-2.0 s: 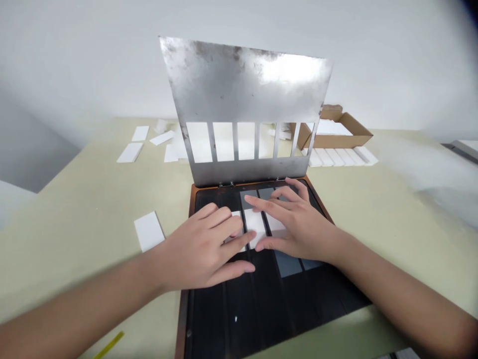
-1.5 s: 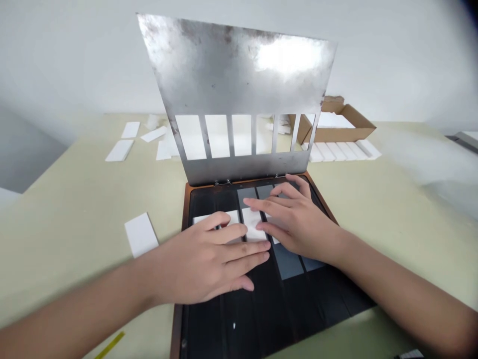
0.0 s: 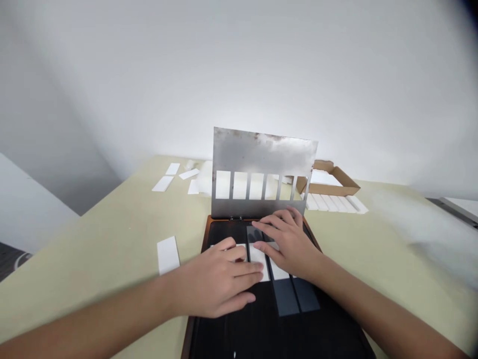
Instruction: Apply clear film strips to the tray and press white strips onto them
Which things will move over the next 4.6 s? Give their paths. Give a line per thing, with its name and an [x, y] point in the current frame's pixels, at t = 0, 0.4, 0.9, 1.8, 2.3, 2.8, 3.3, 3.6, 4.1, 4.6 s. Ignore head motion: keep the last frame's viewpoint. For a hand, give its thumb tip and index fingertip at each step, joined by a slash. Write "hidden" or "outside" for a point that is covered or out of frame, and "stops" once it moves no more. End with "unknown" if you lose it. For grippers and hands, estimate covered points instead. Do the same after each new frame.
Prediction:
left hand: [255, 297]/[266, 277] [253, 294]/[265, 274] [254, 292]/[266, 274] [251, 285]/[263, 274] [264, 283]/[266, 281] [279, 299]/[283, 289] [281, 300]/[283, 290] [282, 298]/[284, 289] [280, 301]/[283, 290] [278, 302]/[282, 289]
right hand: [257, 243]/[253, 229] [259, 247]/[256, 239] [265, 253]/[260, 259] [265, 266]/[272, 276] [291, 253]/[281, 246] [290, 283]/[278, 242] [287, 275]/[278, 243] [287, 276]/[278, 244] stops

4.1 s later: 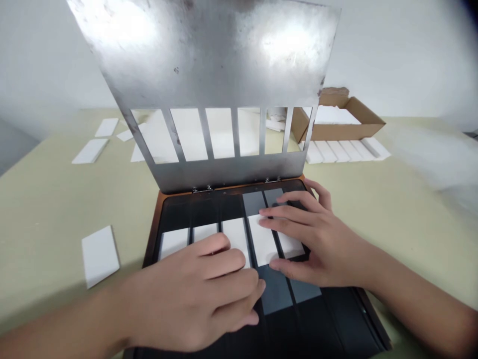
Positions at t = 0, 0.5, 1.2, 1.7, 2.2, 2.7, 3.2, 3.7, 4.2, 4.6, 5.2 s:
clear film strip: [264, 247] [264, 247] [264, 247] [264, 247] [262, 236] [262, 235] [265, 243] [264, 243] [264, 243] [264, 243] [262, 232]
left hand: [259, 310]/[265, 287] [256, 311]/[264, 286] [255, 311]/[266, 286] [256, 312]/[267, 287] [258, 317]/[270, 267] [255, 314]/[261, 287] [261, 333]/[269, 297] [262, 336]/[269, 299] [257, 337]/[268, 298] [260, 336]/[268, 295] [256, 288]/[266, 260]
right hand: [272, 264]/[261, 227] [272, 265]/[261, 227] [273, 264]/[262, 225] [273, 263]/[263, 227] [272, 306]/[260, 226] [271, 248]/[260, 228] [272, 265]/[260, 223] [272, 263]/[262, 231] [272, 262]/[261, 230] [272, 261]/[262, 230] [265, 279]/[260, 229]

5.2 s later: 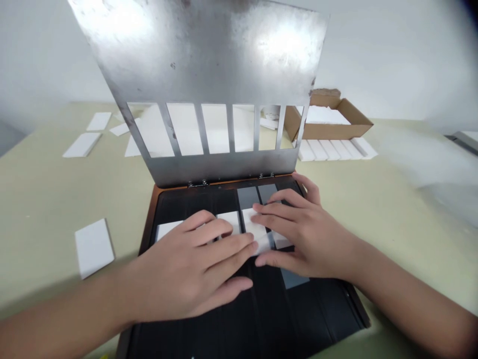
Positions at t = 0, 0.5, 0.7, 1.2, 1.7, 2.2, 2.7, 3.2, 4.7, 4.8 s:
left hand: [248, 275]/[257, 249] [254, 303]/[269, 268] [254, 293]/[270, 254] [250, 278]/[258, 238] [252, 298]/[265, 267] [249, 281]/[263, 253] [246, 270]/[256, 238] [246, 281]/[255, 259] [254, 293]/[261, 250] [253, 294]/[260, 250]
right hand: [257, 267]/[253, 221] [259, 232]/[253, 220] [264, 223]/[250, 210] [257, 261]/[247, 213] [261, 240]/[250, 220] [263, 234]/[250, 221] [264, 229]/[250, 221] [253, 238]/[252, 222] [251, 218]/[248, 195] [252, 218]/[249, 198]

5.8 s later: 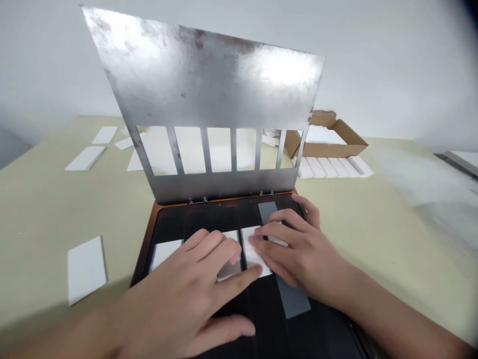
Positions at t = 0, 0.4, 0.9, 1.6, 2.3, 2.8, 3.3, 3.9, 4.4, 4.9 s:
clear film strip: [282, 256] [282, 256] [282, 256] [282, 256] [282, 256] [278, 239] stops
left hand: [254, 319]/[260, 270] [251, 311]/[264, 269] [261, 311]/[264, 284] [272, 291]/[283, 258] [273, 344]/[297, 297] [273, 314]/[290, 258] [276, 315]/[290, 273] [278, 306]/[283, 263] [281, 318]/[296, 273] [281, 313]/[288, 264]
right hand: [263, 248]/[253, 245] [262, 251]/[253, 249] [309, 223]/[295, 228] [293, 262]/[284, 224] [296, 271]/[280, 235] [289, 273]/[277, 230] [292, 246]/[275, 225] [284, 259]/[272, 224] [285, 239]/[272, 226] [289, 279]/[274, 225]

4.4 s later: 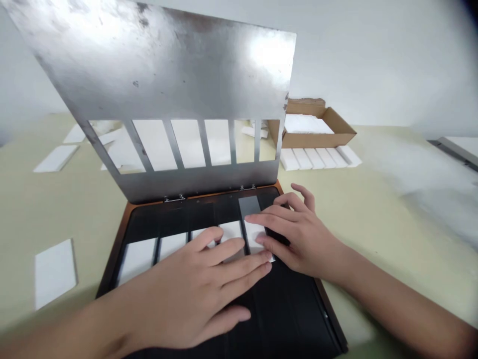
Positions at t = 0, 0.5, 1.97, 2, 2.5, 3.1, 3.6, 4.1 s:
clear film strip: [255, 231] [255, 233] [256, 233] [256, 233] [254, 232] [257, 236] [258, 242] [257, 243]
left hand: [252, 314]/[270, 269] [252, 310]/[263, 261] [242, 292]/[254, 243] [242, 295]/[257, 250] [251, 308]/[269, 259] [248, 308]/[267, 260] [243, 301]/[266, 256] [244, 306]/[268, 257]
right hand: [262, 235]/[249, 222] [262, 275]/[249, 222] [257, 247]/[247, 218] [257, 245]/[247, 218] [260, 230]/[249, 219] [258, 229]/[254, 221] [263, 234]/[255, 235] [263, 239]/[254, 238]

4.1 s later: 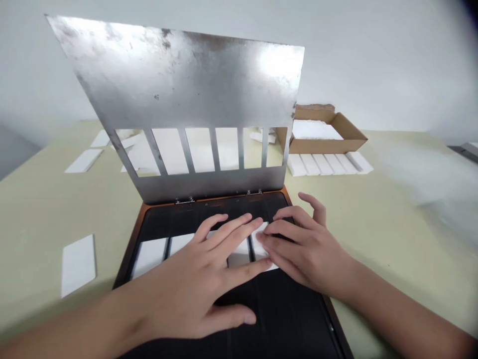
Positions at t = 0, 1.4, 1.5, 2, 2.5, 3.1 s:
white rectangular strip: [149, 256] outside outside hidden hidden hidden
white rectangular strip: [180, 243] [180, 243] [180, 243] [196, 255] outside hidden
white rectangular strip: hidden [188, 313] [188, 313] [188, 313] [188, 313] [192, 296]
white rectangular strip: [238, 250] [238, 250] [238, 250] [228, 255] outside outside
white rectangular strip: [263, 247] outside outside hidden hidden hidden
left hand: [248, 310]/[273, 262] outside outside [193, 292]/[207, 248] outside [198, 321]/[207, 251]
right hand: [269, 244]/[259, 242] outside outside [226, 284]/[206, 247] outside outside

